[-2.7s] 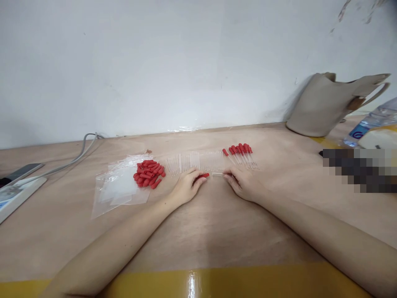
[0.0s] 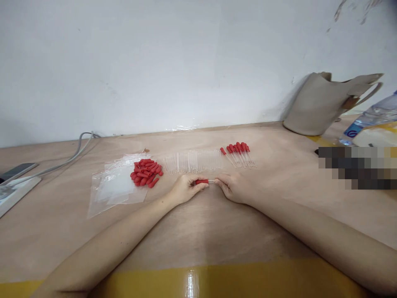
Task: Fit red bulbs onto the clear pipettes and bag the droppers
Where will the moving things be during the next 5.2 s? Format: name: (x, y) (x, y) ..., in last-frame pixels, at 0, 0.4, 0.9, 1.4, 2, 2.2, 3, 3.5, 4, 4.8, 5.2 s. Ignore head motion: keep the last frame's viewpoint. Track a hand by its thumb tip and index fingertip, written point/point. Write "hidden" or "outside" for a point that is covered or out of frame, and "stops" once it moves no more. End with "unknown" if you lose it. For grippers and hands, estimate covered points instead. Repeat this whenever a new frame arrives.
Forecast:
red rubber bulb: (202, 181) (206, 178) (232, 142) (227, 150) stops
clear glass pipette: (217, 181) (221, 178) (240, 152) (233, 160) hidden hidden hidden hidden hidden hidden hidden
clear glass pipette: hidden hidden hidden hidden hidden (221, 155) (223, 168) (220, 170) (215, 175) stops
left hand: (208, 185)/(209, 182) (206, 182)/(206, 171) (205, 181)/(206, 172) (205, 181)/(208, 176) (205, 181)/(208, 177) (205, 181)/(207, 178) (162, 176)/(163, 183) (203, 179)/(203, 179) (205, 179)/(205, 179) (207, 183)/(209, 184) (207, 181)/(208, 178)
right hand: (216, 180)/(219, 186) (221, 177)/(224, 181) (239, 147)/(241, 154) (235, 152)/(238, 156) (222, 157)/(224, 158) (222, 153)/(225, 158) (226, 171)/(226, 172) (226, 172)/(223, 172) (221, 177)/(219, 178) stops

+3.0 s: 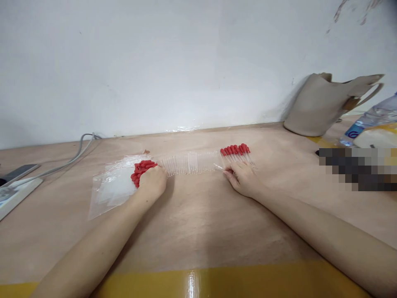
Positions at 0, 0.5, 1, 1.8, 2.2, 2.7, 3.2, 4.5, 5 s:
clear glass pipette: (223, 169) (221, 172) (215, 176) (217, 179) (217, 179) (217, 178) (216, 179) (215, 184) (215, 180)
left hand: (162, 177)/(163, 184) (203, 180)/(203, 180) (205, 180)/(205, 180) (208, 184)/(209, 185) (208, 183)/(209, 180) (208, 184)/(208, 181) (209, 184)/(209, 181) (210, 186)/(210, 184) (208, 184)/(208, 182)
right hand: (227, 172)/(226, 173) (226, 173)/(223, 173) (221, 178)/(219, 179) (221, 179)/(218, 182) (221, 179)/(218, 181) (221, 179)/(220, 182) (218, 179)/(219, 183) (216, 181)/(221, 191) (217, 180)/(218, 184)

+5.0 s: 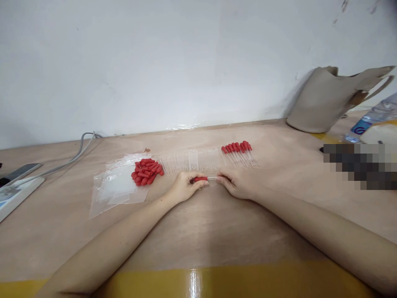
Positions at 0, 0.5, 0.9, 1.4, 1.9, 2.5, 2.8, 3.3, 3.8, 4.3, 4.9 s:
red rubber bulb: (201, 179) (201, 179) (231, 140) hidden hidden hidden hidden hidden hidden hidden hidden
clear glass pipette: (216, 178) (216, 179) (237, 152) hidden hidden hidden hidden hidden hidden hidden hidden
red rubber bulb: hidden hidden hidden hidden hidden hidden hidden hidden (158, 154) (204, 179) (204, 172)
clear glass pipette: hidden hidden hidden hidden hidden (225, 156) (226, 167) (224, 167) (226, 162) (222, 170) (218, 173)
left hand: (209, 182)/(209, 180) (209, 183)/(209, 179) (207, 181)/(205, 170) (207, 181)/(206, 173) (208, 181)/(207, 178) (206, 180)/(207, 181) (186, 163)/(189, 161) (149, 161)/(144, 158) (157, 158)/(153, 157) (208, 184)/(206, 174) (204, 173)/(206, 173)
right hand: (218, 178)/(220, 182) (217, 178)/(223, 186) (240, 155)/(240, 164) (245, 153)/(250, 158) (224, 158)/(227, 159) (229, 159)/(227, 157) (232, 169)/(225, 166) (231, 169)/(227, 171) (232, 168)/(225, 164) (228, 172)/(224, 171) (223, 177)/(219, 176)

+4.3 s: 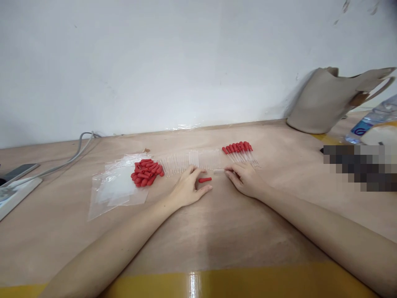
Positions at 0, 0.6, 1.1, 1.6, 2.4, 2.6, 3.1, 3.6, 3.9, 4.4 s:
red rubber bulb: (205, 180) (204, 173) (206, 179) (204, 177) (202, 176) (202, 177) (203, 181) (203, 181) (205, 175) (238, 143)
clear glass pipette: (223, 171) (219, 174) (220, 178) (219, 177) (218, 175) (218, 177) (219, 181) (218, 181) (221, 176) (245, 152)
left hand: (209, 185)/(207, 175) (205, 174)/(206, 174) (209, 181)/(211, 181) (208, 179)/(210, 179) (209, 180)/(208, 177) (209, 181)/(209, 179) (211, 185)/(211, 182) (211, 185)/(211, 182) (208, 180)/(208, 169) (208, 182)/(209, 181)
right hand: (229, 173)/(225, 172) (224, 178)/(220, 177) (223, 178)/(218, 180) (223, 177)/(219, 180) (222, 176)/(221, 178) (222, 178)/(220, 180) (217, 180)/(221, 187) (215, 179)/(220, 189) (219, 174)/(222, 182) (244, 150)/(246, 155)

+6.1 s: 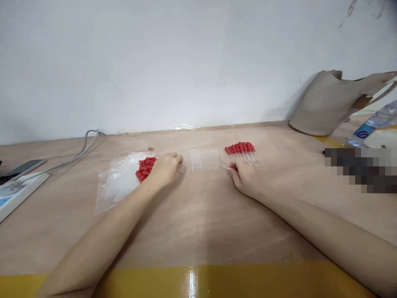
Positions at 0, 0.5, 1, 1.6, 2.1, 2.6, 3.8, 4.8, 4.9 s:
red rubber bulb: hidden hidden (168, 155) (209, 175) (207, 172) (210, 178) (211, 179) (213, 178) (222, 163)
clear glass pipette: (228, 165) (227, 166) (228, 167) (223, 172) (221, 173) (222, 176) (222, 178) (224, 178) (231, 170)
left hand: (181, 166)/(181, 168) (160, 173)/(164, 174) (170, 158)/(173, 158) (210, 179)/(203, 179) (209, 175)/(210, 173) (211, 178)/(212, 179) (212, 182)/(212, 179) (212, 181)/(212, 172) (211, 180)/(210, 165)
right hand: (229, 169)/(229, 170) (229, 170)/(229, 171) (229, 169)/(229, 170) (228, 173)/(221, 172) (225, 176)/(218, 173) (225, 177)/(216, 176) (223, 177)/(223, 182) (223, 177)/(225, 186) (230, 169)/(233, 178)

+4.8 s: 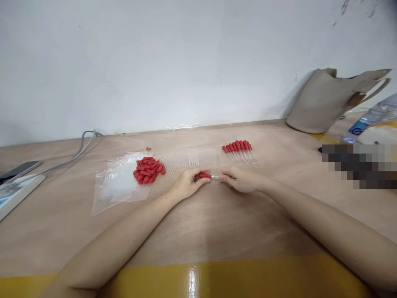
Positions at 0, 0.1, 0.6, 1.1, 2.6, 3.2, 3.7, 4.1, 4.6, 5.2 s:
red rubber bulb: (205, 175) (214, 160) (247, 144) (319, 175) stops
clear glass pipette: (220, 176) (227, 168) (253, 154) hidden (298, 174) stops
clear glass pipette: hidden hidden hidden hidden (235, 161) (232, 162) (225, 169) (220, 174) (221, 180) (220, 177)
left hand: (210, 180)/(210, 170) (209, 179)/(208, 164) (209, 179)/(211, 174) (208, 180)/(210, 177) (172, 164)/(172, 165) (169, 164)/(167, 168) (209, 180)/(209, 180) (208, 175)/(209, 175) (212, 181)/(212, 182) (211, 182)/(211, 181)
right hand: (220, 176)/(223, 184) (228, 168)/(230, 176) (247, 151)/(249, 157) (244, 151)/(252, 158) (239, 162)/(235, 162) (235, 163)/(231, 162) (229, 170)/(225, 170) (224, 177)/(221, 178) (223, 180)/(220, 182) (225, 178)/(223, 180)

